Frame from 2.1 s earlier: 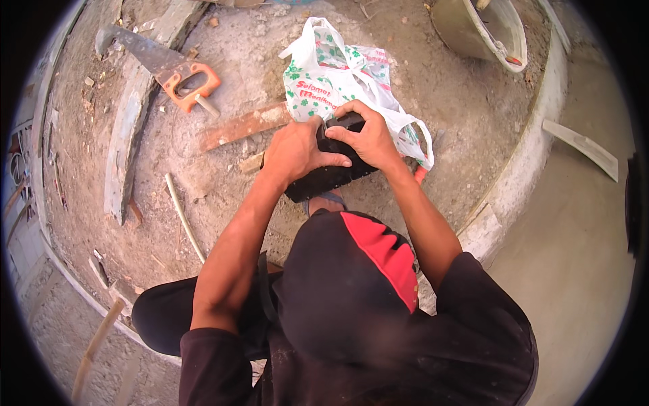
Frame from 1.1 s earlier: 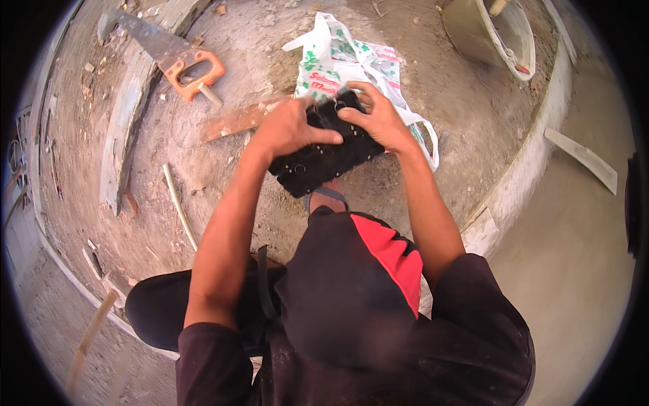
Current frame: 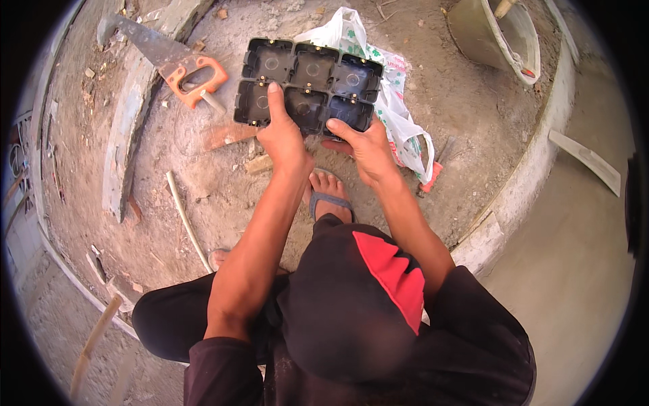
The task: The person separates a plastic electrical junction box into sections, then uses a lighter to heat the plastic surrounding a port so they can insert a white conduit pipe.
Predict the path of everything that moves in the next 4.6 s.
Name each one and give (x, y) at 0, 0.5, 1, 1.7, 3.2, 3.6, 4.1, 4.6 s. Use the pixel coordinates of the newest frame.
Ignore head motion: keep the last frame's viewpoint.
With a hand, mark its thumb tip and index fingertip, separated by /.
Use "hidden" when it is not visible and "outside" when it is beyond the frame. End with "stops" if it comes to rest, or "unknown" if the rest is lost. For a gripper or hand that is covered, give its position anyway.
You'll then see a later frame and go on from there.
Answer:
black two-gang junction box section: (354, 96) (361, 104) (352, 100) (357, 102) (359, 110) (362, 108) (347, 127) (351, 131)
black four-gang junction box section: (287, 86) (295, 73) (291, 82) (297, 82) (304, 71) (311, 81) (309, 153) (314, 165)
left hand: (275, 84)/(285, 88) (290, 77)/(281, 76) (283, 83)/(276, 83) (292, 81)/(304, 95) (304, 78)/(307, 87) (312, 61)/(250, 26) (335, 147)/(310, 120) (346, 152)/(316, 127)
right hand: (329, 120)/(339, 104) (336, 114)/(358, 95) (332, 113)/(350, 93) (348, 93)/(350, 96) (368, 82)/(370, 80) (383, 79)/(378, 79) (333, 102)/(344, 99) (350, 97)/(354, 102)

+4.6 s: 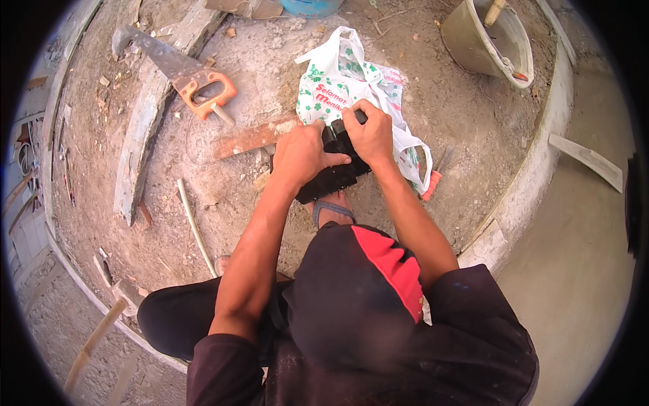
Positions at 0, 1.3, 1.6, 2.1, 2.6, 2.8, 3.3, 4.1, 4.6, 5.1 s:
black two-gang junction box section: (350, 142) (424, 107) (401, 85) (275, 96) (218, 68) (152, 89) (96, 208) (102, 247) (94, 201) (246, 52)
black four-gang junction box section: (316, 176) (343, 139) (369, 125) stops
left hand: (346, 161)/(317, 139) (348, 113)/(315, 101) (357, 86)/(323, 67) (237, 82)/(234, 96) (158, 72)/(162, 85) (102, 95)/(120, 95) (91, 242)/(91, 200) (96, 282)/(88, 243) (75, 219)/(79, 189) (197, 55)/(232, 30)
right hand: (348, 109)/(352, 114) (465, 74)/(440, 79) (456, 69)/(420, 57) (287, 31)/(285, 45) outside/(235, 16) (114, 36)/(154, 32) (70, 181)/(83, 155) (222, 22)/(238, 16) (472, 247)/(470, 250) (404, 303)/(407, 303)

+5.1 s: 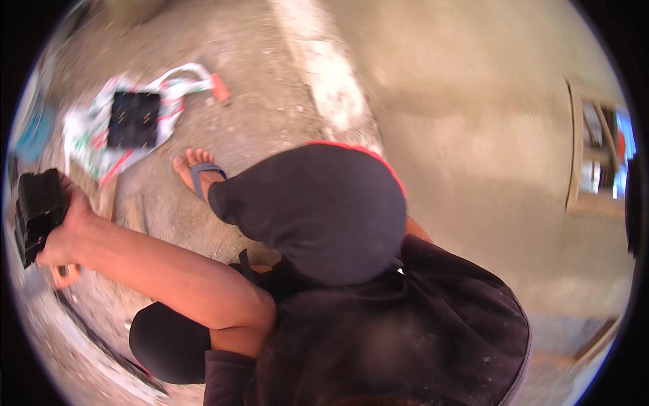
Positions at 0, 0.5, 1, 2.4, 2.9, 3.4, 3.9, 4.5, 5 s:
black two-gang junction box section: (39, 213) hidden (41, 182) (160, 32) (63, 115) hidden hidden (27, 178) hidden
right hand: (330, 160)/(333, 157) (336, 170)/(347, 165) (316, 130)/(309, 119) unknown

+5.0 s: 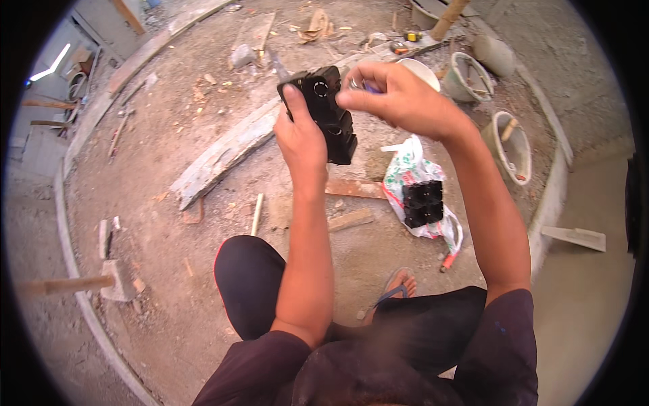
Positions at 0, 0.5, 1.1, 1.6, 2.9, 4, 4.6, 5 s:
black two-gang junction box section: (324, 114) (271, 170) (258, 155) (266, 174) (269, 165) (255, 158) (261, 157) (263, 157)
blue lighter: (367, 87) (322, 170) (341, 150) (323, 177) (329, 171) (322, 169) stops
left hand: (292, 82)/(327, 91) (265, 122)/(277, 151) (245, 104)/(261, 126) (261, 131)/(264, 147) (255, 109)/(263, 134) (240, 104)/(242, 115) (253, 106)/(243, 102) (257, 104)/(245, 101)
right hand: (345, 95)/(357, 93) (318, 152)/(321, 178) (329, 149)/(330, 159) (316, 160)/(324, 188) (331, 152)/(326, 185) (329, 147)/(324, 184) (325, 146)/(317, 180) (327, 145)/(319, 182)

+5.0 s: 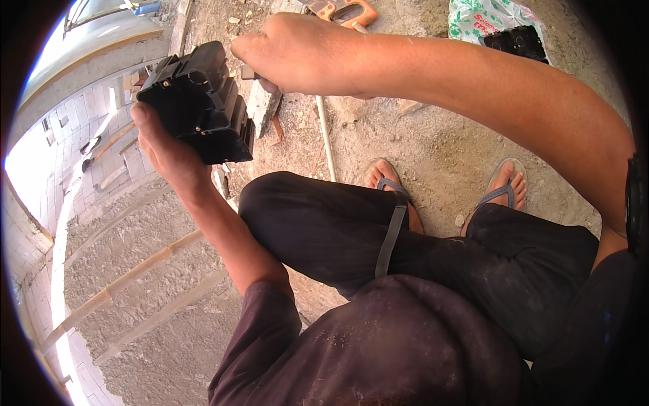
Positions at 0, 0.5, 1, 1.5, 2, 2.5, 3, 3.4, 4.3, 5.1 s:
black two-gang junction box section: (200, 104) (195, 105) (108, 71) (70, 80) (63, 105) (57, 110) (50, 107) stops
blue lighter: (253, 73) (248, 72) (224, 18) (121, 13) (123, 30) (107, 42) (96, 39) (96, 38) (95, 35) (94, 41)
right hand: (242, 48)/(278, 83) (234, 46)/(275, 80) (193, 3)/(235, 38) outside/(151, 12) (102, 21)/(149, 29) (92, 23)/(129, 34) (92, 23)/(121, 34) (128, 38)/(127, 25) (124, 33)/(122, 30) (111, 39)/(96, 39)

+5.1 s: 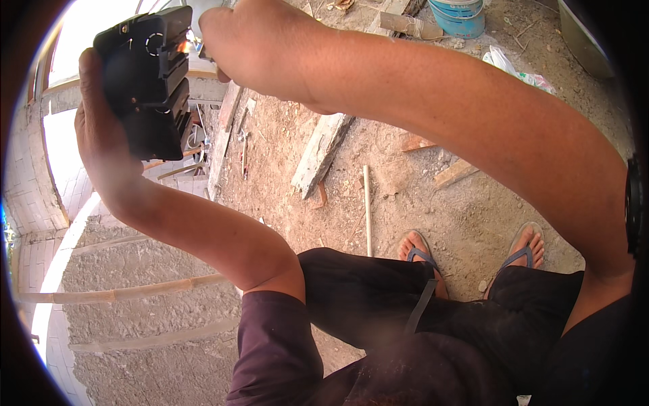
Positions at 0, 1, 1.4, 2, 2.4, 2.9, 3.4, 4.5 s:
right hand: (226, 59)/(206, 51) (230, 65)/(218, 56) (242, 69)/(226, 55) (247, 59)/(234, 46) (235, 59)/(227, 53) (216, 37)/(237, 36) (228, 28)/(242, 52) (234, 54)/(239, 50)

